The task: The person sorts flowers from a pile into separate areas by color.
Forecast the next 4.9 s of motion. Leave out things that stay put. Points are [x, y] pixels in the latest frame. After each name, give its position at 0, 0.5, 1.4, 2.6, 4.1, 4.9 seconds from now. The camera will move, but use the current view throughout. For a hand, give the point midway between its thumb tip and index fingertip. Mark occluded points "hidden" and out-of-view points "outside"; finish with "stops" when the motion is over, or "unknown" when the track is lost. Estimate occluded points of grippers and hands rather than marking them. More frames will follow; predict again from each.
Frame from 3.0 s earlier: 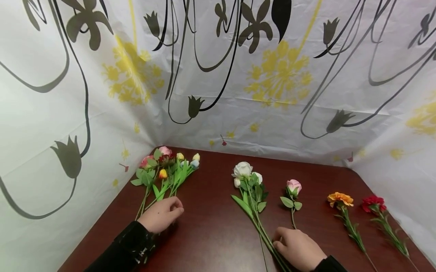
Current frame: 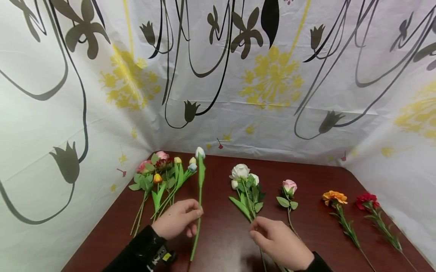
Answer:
pale blue-white tulip: [200, 192] [215, 197] [215, 212] stops
pale blue tulip: [176, 189] [176, 189] [176, 189] [176, 187] [219, 198] [220, 211]
left hand: [205, 216] [226, 225] [193, 213] [166, 207] [222, 231] [213, 231]
right hand: [251, 235] [225, 240] [228, 244] [260, 228] [222, 221] [230, 229]

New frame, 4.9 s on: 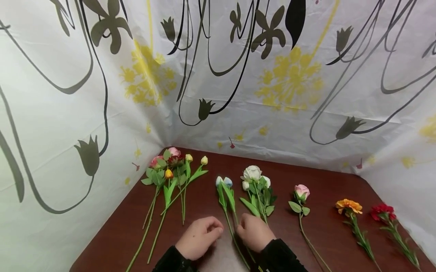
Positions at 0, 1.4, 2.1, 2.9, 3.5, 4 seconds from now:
pale yellow tulip: [187, 184] [187, 184] [190, 183] [219, 187] [212, 214] [206, 219]
left hand: [225, 232] [175, 200] [176, 200] [219, 228] [217, 250] [201, 238]
right hand: [242, 231] [289, 231] [292, 237] [237, 223] [217, 231] [214, 237]

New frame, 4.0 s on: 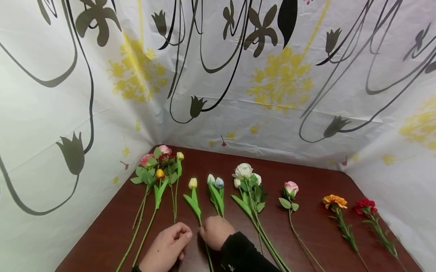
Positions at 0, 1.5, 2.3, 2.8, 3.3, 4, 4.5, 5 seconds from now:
pale yellow tulip: [177, 186] [177, 186] [174, 190] [216, 198] [210, 206] [202, 215] stops
left hand: [194, 237] [176, 208] [166, 206] [205, 232] [212, 255] [198, 249] [175, 229] [145, 219]
right hand: [206, 235] [232, 235] [232, 233] [220, 212] [213, 226] [207, 235] [226, 229] [263, 223]

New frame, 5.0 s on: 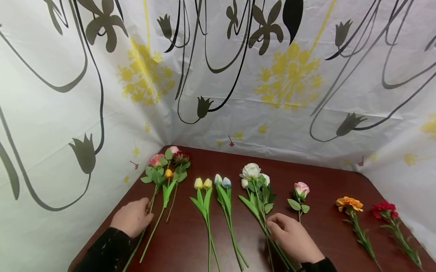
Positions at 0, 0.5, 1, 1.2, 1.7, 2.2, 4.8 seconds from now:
light pink rose: [166, 165] [169, 165] [156, 154] [179, 152] [239, 166] [267, 182] [321, 221]
left hand: [152, 217] [138, 221] [142, 210] [161, 215] [216, 240] [241, 264] [151, 215]
right hand: [268, 224] [269, 226] [269, 225] [261, 221] [242, 204] [261, 207] [333, 246]

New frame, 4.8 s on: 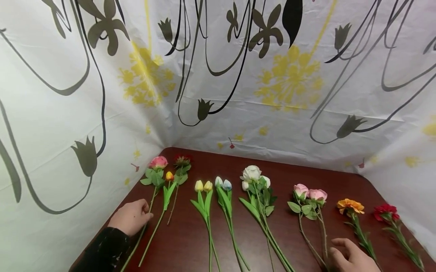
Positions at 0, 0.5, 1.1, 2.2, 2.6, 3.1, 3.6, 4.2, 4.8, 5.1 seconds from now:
deep pink long-stemmed rose: [153, 199] [153, 199] [148, 195] [269, 193] [279, 189] [334, 204] [333, 222] [323, 225] stops
left hand: [151, 218] [141, 224] [142, 210] [268, 229] [278, 229] [235, 212] [199, 212] [181, 214] [167, 214] [173, 219]
right hand: [335, 249] [332, 250] [329, 240] [271, 201] [282, 203] [338, 219] [339, 241] [338, 248] [335, 245] [332, 244]

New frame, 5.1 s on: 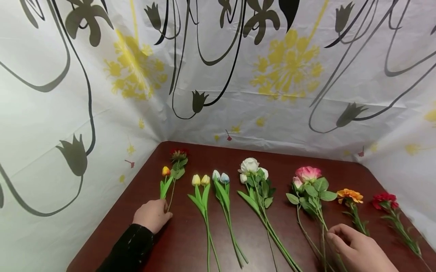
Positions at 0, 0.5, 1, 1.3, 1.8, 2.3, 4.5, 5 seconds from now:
dark red broad-leaved flower: [176, 175] [181, 174] [195, 156] [229, 166] [258, 191] [272, 195] [407, 229] [407, 229]
left hand: [169, 216] [162, 215] [178, 211] [213, 230] [244, 263] [246, 268] [175, 220] [156, 227]
right hand: [329, 237] [329, 239] [320, 234] [281, 231] [256, 220] [268, 230] unknown

